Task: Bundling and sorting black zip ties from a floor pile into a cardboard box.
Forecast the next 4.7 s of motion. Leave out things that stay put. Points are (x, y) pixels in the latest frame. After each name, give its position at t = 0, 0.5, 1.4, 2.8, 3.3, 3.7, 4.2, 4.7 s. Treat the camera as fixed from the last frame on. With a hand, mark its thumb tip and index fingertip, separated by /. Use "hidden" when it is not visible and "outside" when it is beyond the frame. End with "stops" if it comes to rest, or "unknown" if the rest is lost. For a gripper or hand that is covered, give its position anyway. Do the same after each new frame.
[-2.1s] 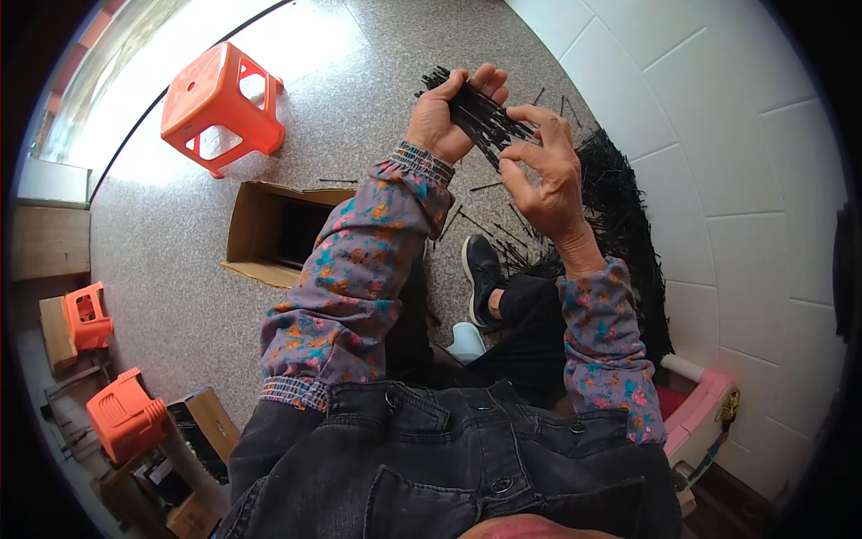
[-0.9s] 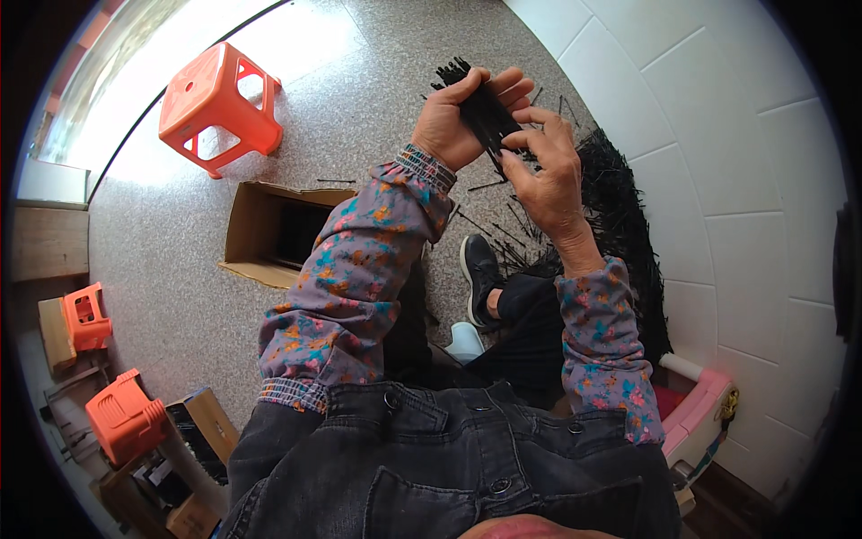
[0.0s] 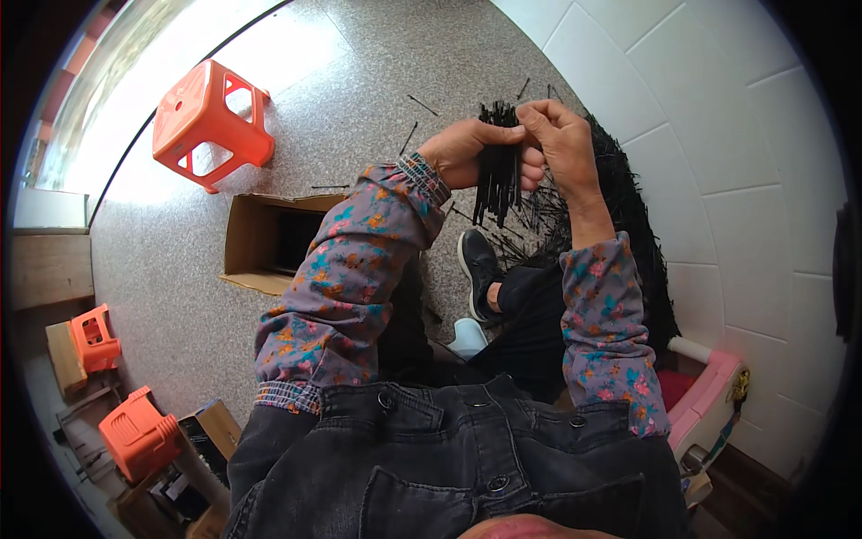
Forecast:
bundle of black zip ties: (498, 162) (472, 121) (482, 123) (483, 164) (501, 165) (491, 132) (498, 121) (475, 99)
left hand: (519, 128)/(534, 138) (475, 87)/(486, 78) (480, 107)/(506, 72) (481, 118)/(507, 187) (511, 181)/(521, 209) (510, 145)/(519, 159) (511, 144)/(500, 165) (500, 120)/(487, 137)
right hand: (527, 107)/(522, 117) (480, 130)/(464, 152) (511, 118)/(481, 147) (514, 152)/(515, 142) (535, 125)/(530, 102) (541, 104)/(521, 109) (518, 108)/(498, 114) (533, 102)/(518, 98)

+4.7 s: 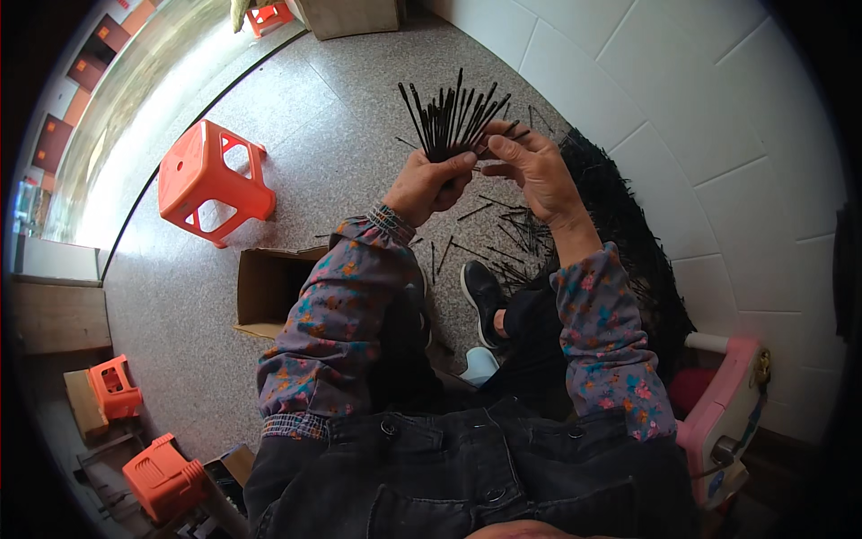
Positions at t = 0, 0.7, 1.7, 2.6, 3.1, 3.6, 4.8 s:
bundle of black zip ties: (447, 140) (467, 152) (470, 149) (462, 151) (464, 164) (480, 193) (484, 193)
left hand: (473, 156)/(463, 174) (483, 173)/(494, 172) (488, 178)/(482, 187) (481, 168)/(494, 164) (479, 180)/(495, 187) (488, 221)/(494, 229) (485, 220)/(472, 223)
right hand: (501, 133)/(488, 132) (540, 104)/(520, 92) (554, 109)/(526, 113) (541, 126)/(537, 126) (563, 113)/(540, 133) (531, 127)/(509, 137) (513, 149)/(510, 154)

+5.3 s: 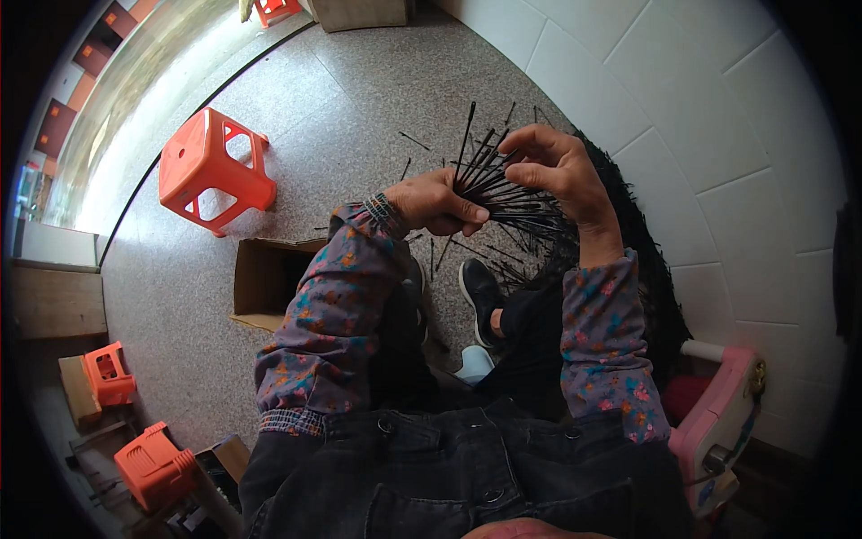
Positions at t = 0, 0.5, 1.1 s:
bundle of black zip ties: (486, 190) (490, 190) (464, 143)
left hand: (489, 218)/(475, 222) (490, 218)/(473, 224) (470, 150)/(484, 166)
right hand: (511, 160)/(509, 154) (519, 145)/(516, 148) (570, 128)/(576, 130)

